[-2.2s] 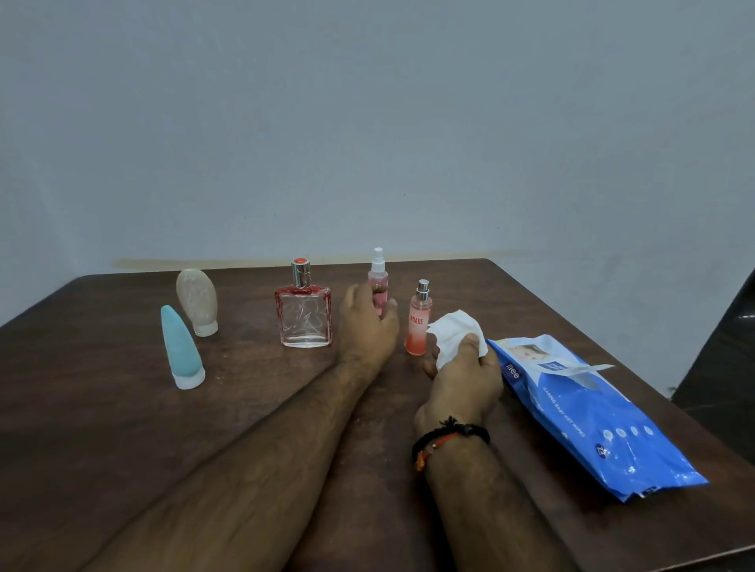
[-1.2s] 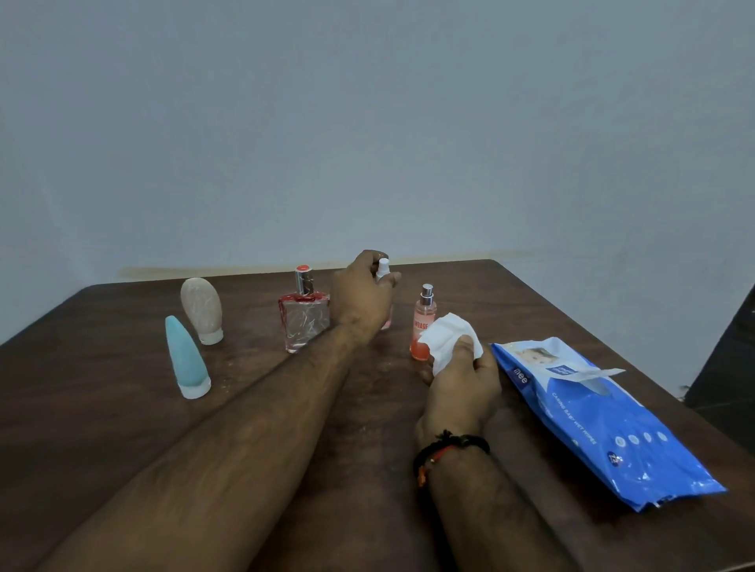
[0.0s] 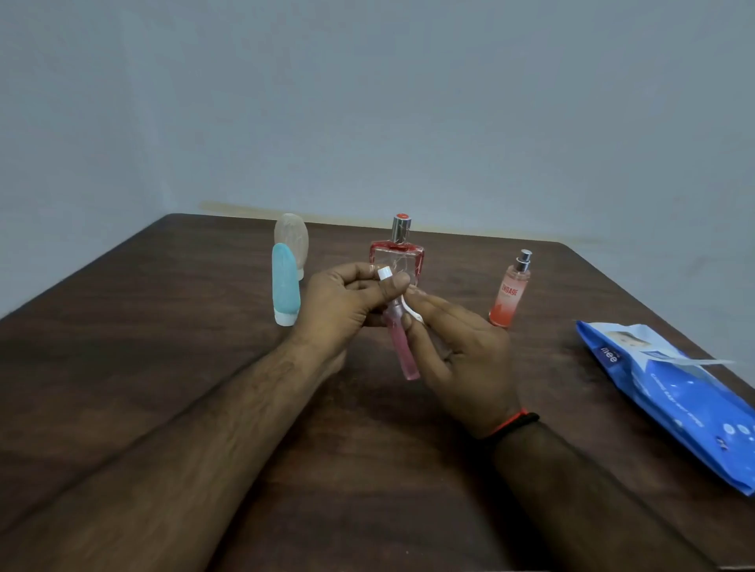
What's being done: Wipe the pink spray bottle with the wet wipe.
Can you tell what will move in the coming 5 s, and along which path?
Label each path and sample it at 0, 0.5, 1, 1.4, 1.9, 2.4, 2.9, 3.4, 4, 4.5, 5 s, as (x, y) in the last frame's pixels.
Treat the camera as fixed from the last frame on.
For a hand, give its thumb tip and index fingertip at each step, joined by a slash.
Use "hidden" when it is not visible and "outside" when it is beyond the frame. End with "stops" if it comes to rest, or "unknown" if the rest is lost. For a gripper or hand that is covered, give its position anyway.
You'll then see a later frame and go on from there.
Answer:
pink spray bottle with white nozzle: (400, 330) (361, 296) (361, 300) (379, 316) (374, 319) (369, 304) (389, 319) (387, 318) (385, 311) (381, 315) (389, 317)
white wet wipe: (412, 310) (371, 308) (366, 317) (388, 302) (380, 306) (383, 324) (393, 308) (399, 314) (407, 317) (400, 329) (405, 312)
left hand: (407, 284)/(397, 279) (376, 269)/(365, 279) (361, 261)/(352, 270) (372, 270)/(372, 265) (378, 271)/(372, 274) (364, 264)/(356, 277) (377, 275)/(378, 265) (373, 270)/(378, 259) (376, 266)/(376, 252) (385, 270)/(369, 260) (386, 273)/(380, 258)
right hand: (414, 317)/(411, 287) (377, 347)/(364, 326) (371, 354)/(365, 331) (400, 327)/(394, 288) (394, 336)/(384, 306) (392, 339)/(393, 338) (403, 331)/(402, 302) (410, 337)/(409, 305) (414, 334)/(416, 316) (406, 342)/(407, 331) (413, 326)/(413, 312)

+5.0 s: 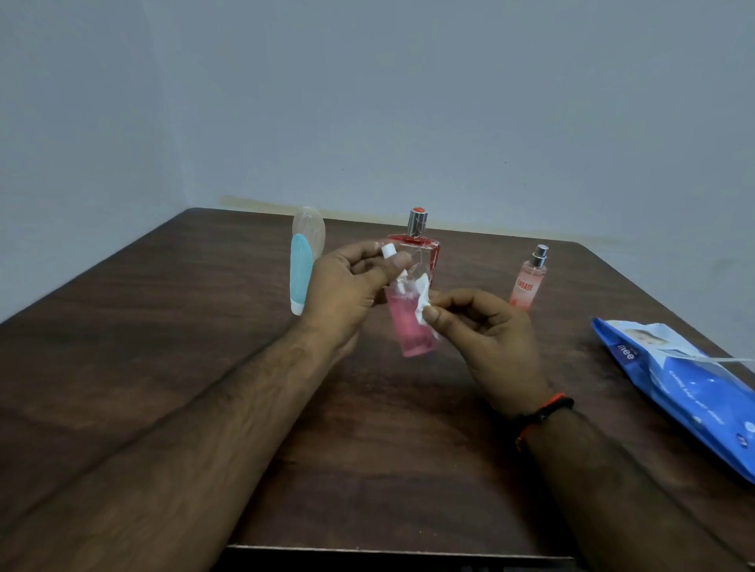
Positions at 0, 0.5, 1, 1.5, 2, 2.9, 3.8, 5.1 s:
pink spray bottle with white nozzle: (406, 307) (409, 301) (416, 304) (400, 300) (396, 300) (379, 286) (390, 289) (426, 297)
white wet wipe: (422, 301) (432, 316) (438, 319) (421, 308) (414, 298) (392, 280) (401, 265) (445, 256)
left hand: (404, 262)/(398, 249) (392, 254)/(408, 241) (408, 260)/(412, 246) (391, 258)/(393, 245) (387, 259)/(388, 241) (374, 242)/(380, 222) (388, 245)/(386, 221) (444, 327)/(419, 261)
right hand: (429, 315)/(430, 301) (436, 307)/(434, 303) (443, 306)/(438, 297) (427, 314)/(425, 294) (419, 303)/(419, 286) (399, 291)/(400, 273) (412, 276)/(416, 262) (448, 257)/(466, 245)

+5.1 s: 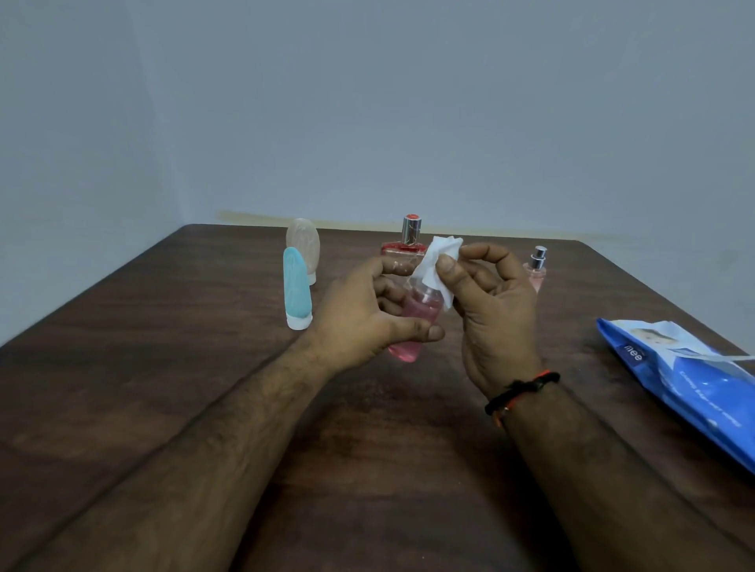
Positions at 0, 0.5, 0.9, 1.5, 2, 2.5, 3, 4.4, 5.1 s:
pink spray bottle with white nozzle: (421, 307) (422, 312) (422, 308) (409, 313) (408, 313) (408, 284) (370, 257) (375, 259) (374, 268)
white wet wipe: (438, 264) (435, 267) (441, 264) (414, 274) (430, 300) (450, 276) (402, 295) (386, 301) (406, 285)
left hand: (441, 338)/(413, 270) (440, 342)/(409, 267) (436, 336)/(404, 264) (434, 334)/(398, 271) (415, 336)/(404, 279) (413, 299)/(405, 267) (367, 247)/(377, 253) (368, 250)/(372, 251) (372, 260)/(374, 261)
right hand: (441, 266)/(459, 252) (422, 283)/(420, 262) (438, 272)/(425, 258) (424, 278)/(421, 245) (433, 280)/(436, 310) (452, 256)/(443, 256) (411, 285)/(404, 267) (401, 296)/(394, 285) (414, 287)/(411, 279)

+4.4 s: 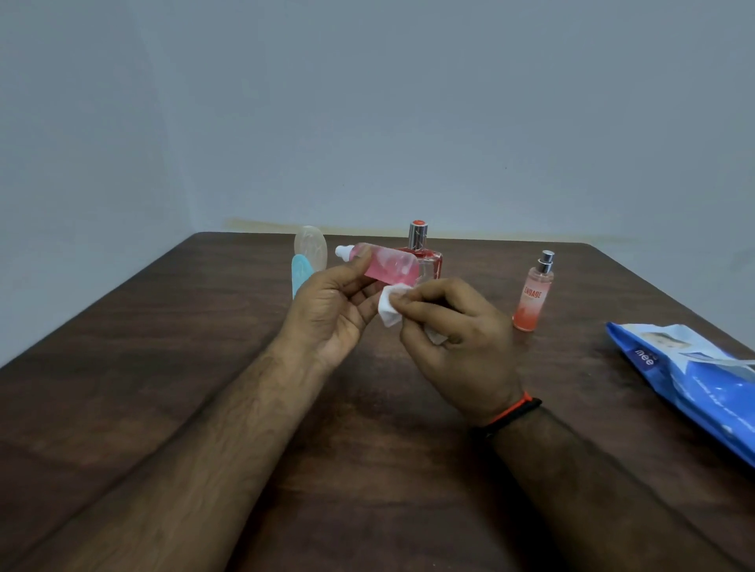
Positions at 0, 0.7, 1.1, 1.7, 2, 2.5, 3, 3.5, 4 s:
pink spray bottle with white nozzle: (382, 263) (381, 272) (375, 265) (413, 294) (416, 302) (421, 308) (414, 295) (414, 306) (412, 309)
white wet wipe: (394, 304) (413, 289) (409, 289) (423, 272) (427, 270) (425, 270) (421, 262) (414, 279) (409, 283)
left hand: (375, 255)/(379, 255) (380, 264)/(382, 265) (378, 258)/(378, 259) (422, 309)/(417, 268) (432, 308)/(431, 265) (433, 316)/(411, 232) (431, 293)/(396, 226) (438, 310)/(390, 237) (434, 308)/(394, 233)
right hand: (409, 300)/(402, 289) (421, 291)/(418, 282) (427, 291)/(421, 278) (435, 281)/(431, 257) (424, 285)/(432, 253) (426, 287)/(432, 262) (434, 284)/(429, 262) (440, 292)/(419, 278) (437, 294)/(412, 281)

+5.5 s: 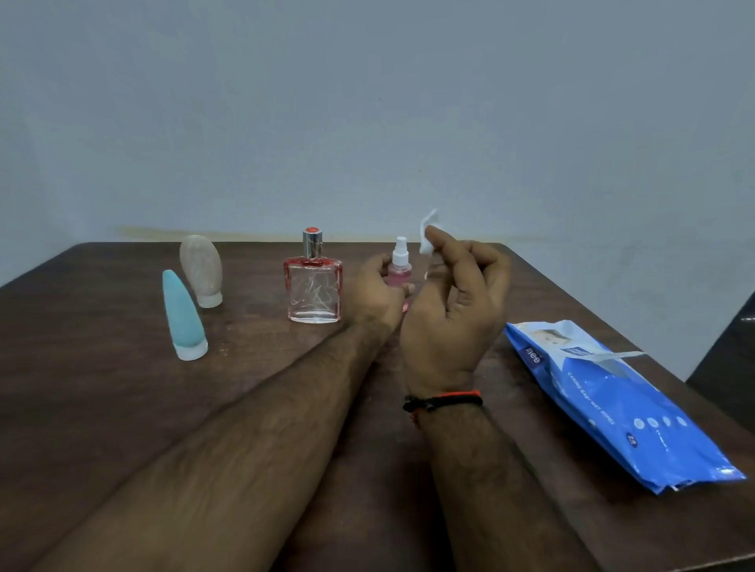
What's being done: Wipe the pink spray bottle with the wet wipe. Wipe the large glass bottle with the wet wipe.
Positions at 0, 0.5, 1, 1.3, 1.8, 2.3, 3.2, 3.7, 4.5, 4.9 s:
white wet wipe: (427, 233) (429, 246) (430, 256) (360, 288) (365, 296) (363, 296) (367, 298) (367, 296) (338, 301) (327, 298)
large red-tinted glass perfume bottle: (314, 287) (314, 287) (314, 287) (314, 287) (314, 287) (315, 289) (319, 289) (316, 293) (272, 337) (273, 342)

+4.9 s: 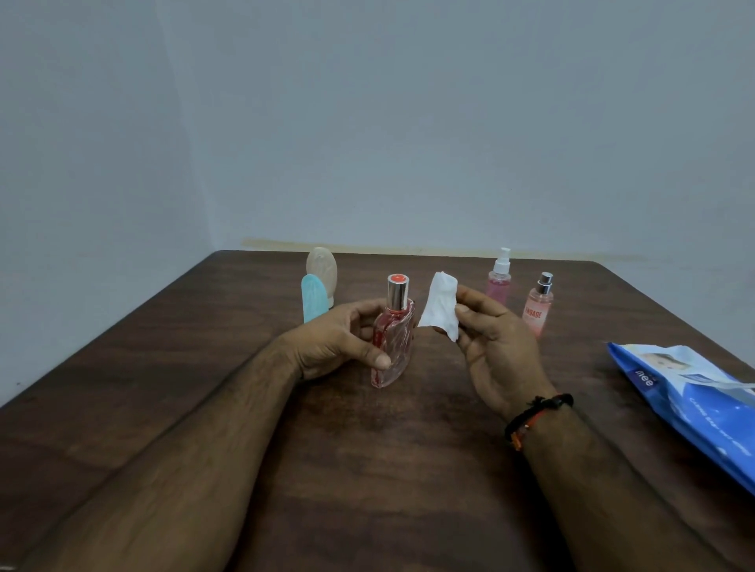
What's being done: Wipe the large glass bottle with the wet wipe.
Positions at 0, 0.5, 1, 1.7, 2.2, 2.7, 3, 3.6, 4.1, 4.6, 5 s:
white wet wipe: (440, 305) (421, 280) (438, 277) (449, 280) (455, 283) (456, 300) (435, 288) (438, 284) (436, 279) (418, 273) (416, 283)
large red-tinted glass perfume bottle: (393, 341) (413, 349) (418, 354) (412, 316) (405, 308) (405, 304) (408, 313) (410, 311) (410, 328) (408, 329) (411, 334)
left hand: (386, 368)/(409, 316) (420, 363)/(435, 317) (419, 370)/(440, 331) (434, 349)/(415, 284) (414, 337)/(398, 276) (418, 332)/(396, 271) (426, 338)/(403, 278) (437, 339)/(406, 280) (433, 344)/(418, 296) (413, 326)/(433, 313) (414, 324)/(438, 316)
right hand: (455, 310)/(446, 287) (447, 305)/(435, 276) (466, 295)/(457, 265) (467, 300)/(455, 280) (468, 308)/(457, 287) (473, 310)/(459, 293) (453, 306)/(440, 284) (457, 308)/(441, 285) (455, 299)/(441, 274) (443, 305)/(429, 272) (434, 306)/(423, 283)

